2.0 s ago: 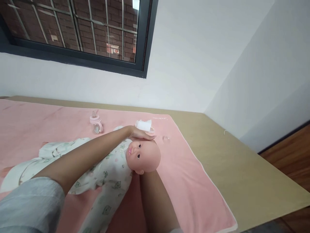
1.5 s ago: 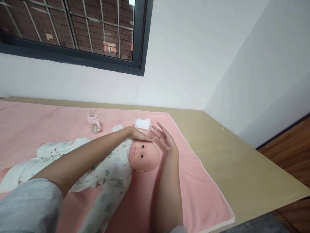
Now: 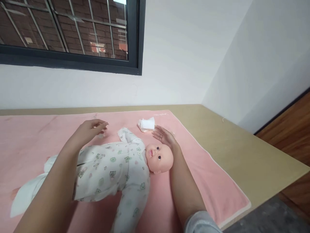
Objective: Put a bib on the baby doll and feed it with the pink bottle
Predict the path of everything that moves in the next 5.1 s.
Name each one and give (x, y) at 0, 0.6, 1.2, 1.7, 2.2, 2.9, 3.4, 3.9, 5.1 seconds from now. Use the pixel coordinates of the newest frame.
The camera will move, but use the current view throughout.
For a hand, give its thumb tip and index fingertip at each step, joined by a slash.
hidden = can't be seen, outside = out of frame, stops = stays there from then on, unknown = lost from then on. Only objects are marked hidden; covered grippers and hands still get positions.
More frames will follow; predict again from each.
white wiping cloth: (148, 124) (162, 122) (155, 144) (144, 153) (138, 152) (143, 149) (144, 150) (142, 151) (144, 155)
left hand: (110, 124)/(108, 128) (119, 128)/(119, 130) (138, 147)/(138, 129) (138, 153)/(139, 154) (136, 148)/(141, 153) (133, 152)/(148, 152) (136, 151)/(148, 152) (133, 151)/(146, 155) (129, 156)/(148, 160)
right hand: (160, 128)/(158, 127) (169, 121)/(169, 121) (156, 124)/(158, 134) (141, 146)/(139, 130) (157, 121)/(157, 118) (154, 132)/(156, 132) stops

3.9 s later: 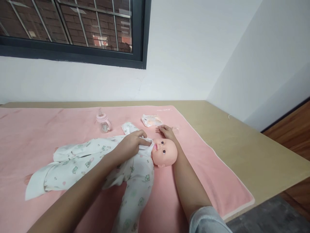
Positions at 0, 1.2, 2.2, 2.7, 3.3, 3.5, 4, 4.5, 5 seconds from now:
white wiping cloth: (146, 145) (147, 149) (147, 141) (147, 142) (147, 144) (147, 146) (149, 147) (147, 142) (128, 130)
left hand: (137, 145)/(150, 148) (134, 149)/(152, 154) (135, 144)/(150, 147) (135, 143)/(150, 147) (135, 145)/(150, 149) (136, 146)/(151, 151) (137, 148)/(153, 153) (140, 144)/(151, 148) (121, 134)/(127, 138)
right hand: (158, 128)/(160, 129) (158, 128)/(159, 128) (158, 127)/(159, 129) (157, 128)/(159, 129) (158, 127)/(159, 129) (157, 127)/(159, 129) (157, 127)/(159, 129) (158, 126)/(159, 125) (134, 137)/(129, 123)

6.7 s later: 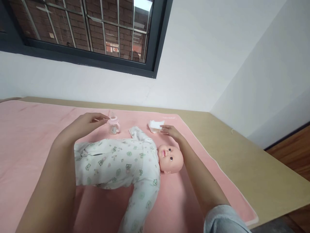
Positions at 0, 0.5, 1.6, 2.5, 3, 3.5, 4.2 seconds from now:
pink baby bottle: (114, 124) (114, 124) (115, 124) (136, 123) (144, 139) (148, 144) (154, 147)
clear bottle cap: hidden hidden (182, 139) (204, 120) (169, 125) (162, 129) (165, 130)
left hand: (109, 121)/(110, 122) (106, 116)/(102, 111) (118, 127)/(113, 118) (135, 128)/(134, 114) (145, 144)/(145, 119) (148, 151)/(150, 117) (150, 153)/(159, 126)
right hand: (161, 131)/(159, 127) (172, 134)/(170, 133) (178, 140)/(184, 134) (198, 118)/(202, 117) (156, 138)/(159, 115) (138, 164)/(159, 122) (147, 163)/(156, 126)

